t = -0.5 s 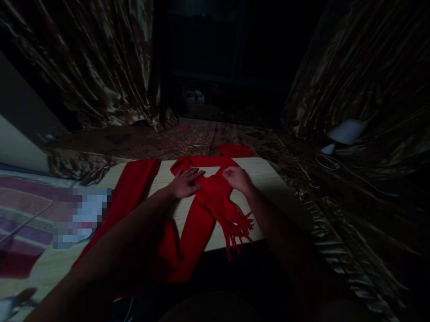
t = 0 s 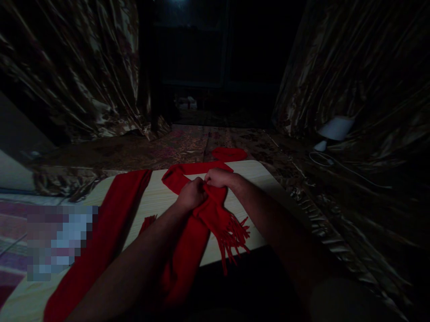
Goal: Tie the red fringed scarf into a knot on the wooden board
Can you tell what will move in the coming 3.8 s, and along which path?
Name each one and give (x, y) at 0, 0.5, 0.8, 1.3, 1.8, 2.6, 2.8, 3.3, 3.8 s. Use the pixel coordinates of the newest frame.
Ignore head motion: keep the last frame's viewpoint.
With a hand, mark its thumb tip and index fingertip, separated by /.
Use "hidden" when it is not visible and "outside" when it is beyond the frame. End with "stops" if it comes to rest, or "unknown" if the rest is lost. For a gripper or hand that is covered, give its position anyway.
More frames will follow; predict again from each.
left hand: (205, 191)/(205, 185) (205, 189)/(206, 184) (209, 193)/(207, 180) (201, 188)/(205, 180) (204, 186)/(208, 181) (198, 184)/(201, 180) (200, 184)/(201, 181) (207, 194)/(209, 183) (202, 190)/(201, 182)
right hand: (209, 183)/(206, 185) (206, 181)/(206, 184) (210, 182)/(207, 185) (208, 180)/(204, 184) (209, 182)/(204, 185) (214, 181)/(210, 182) (214, 184)/(210, 184) (226, 183)/(213, 179) (228, 192)/(211, 185)

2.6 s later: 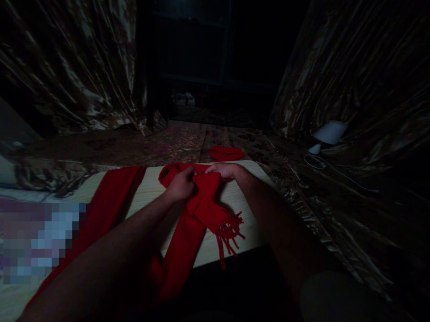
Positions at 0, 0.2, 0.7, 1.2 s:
left hand: (194, 183)/(197, 180) (196, 183)/(197, 180) (203, 193)/(205, 182) (197, 189)/(197, 182)
right hand: (210, 181)/(206, 181) (210, 183)/(206, 183) (223, 183)/(209, 178) (224, 192)/(207, 184)

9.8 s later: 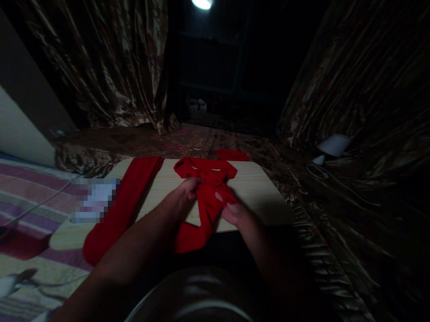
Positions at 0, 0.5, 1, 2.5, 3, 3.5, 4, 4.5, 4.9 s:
red fringed scarf: (210, 190) (210, 189) (215, 203) (212, 185) (213, 185) (211, 183) (211, 184) (213, 184) (215, 184)
right hand: (213, 194)/(210, 188) (215, 215)/(212, 205) (218, 226)/(215, 212) (262, 199)/(258, 197) (221, 192)/(225, 196) unknown

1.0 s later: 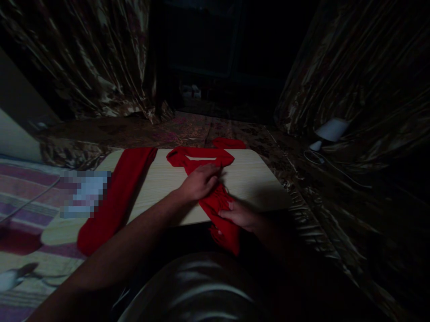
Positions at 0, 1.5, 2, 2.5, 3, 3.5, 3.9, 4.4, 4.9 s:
red fringed scarf: (212, 192) (209, 174) (210, 175) (208, 172) (207, 173) (209, 173) (212, 173) (210, 174) (208, 172)
left hand: (214, 180)/(217, 168) (212, 193)/(216, 181) (206, 190)/(213, 176) (209, 197)/(209, 171) (207, 191)/(214, 182) (212, 197)/(219, 186) (212, 184)/(214, 185) (210, 183)/(212, 183) (209, 187)/(215, 187)
right hand: (216, 214)/(212, 201) (260, 187)/(256, 184) (218, 181)/(222, 185) unknown

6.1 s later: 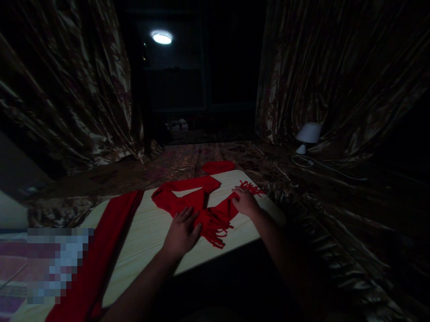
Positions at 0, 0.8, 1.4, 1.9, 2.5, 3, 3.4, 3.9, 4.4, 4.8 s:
left hand: (200, 225)/(199, 213) (200, 225)/(202, 216) (196, 218)/(195, 212) (198, 205)/(198, 196) (201, 213)/(200, 202) (172, 211)/(173, 202) (174, 231)/(170, 215) (188, 242)/(191, 221) (175, 228)/(175, 221) (173, 227)/(174, 220)
right hand: (234, 198)/(232, 190) (227, 201)/(230, 202) (206, 201)/(190, 195) (207, 209)/(198, 211) (199, 203)/(203, 193) (228, 194)/(229, 191) (235, 204)/(237, 203) (234, 206)/(231, 203) (245, 201)/(240, 198) (244, 201)/(240, 198)

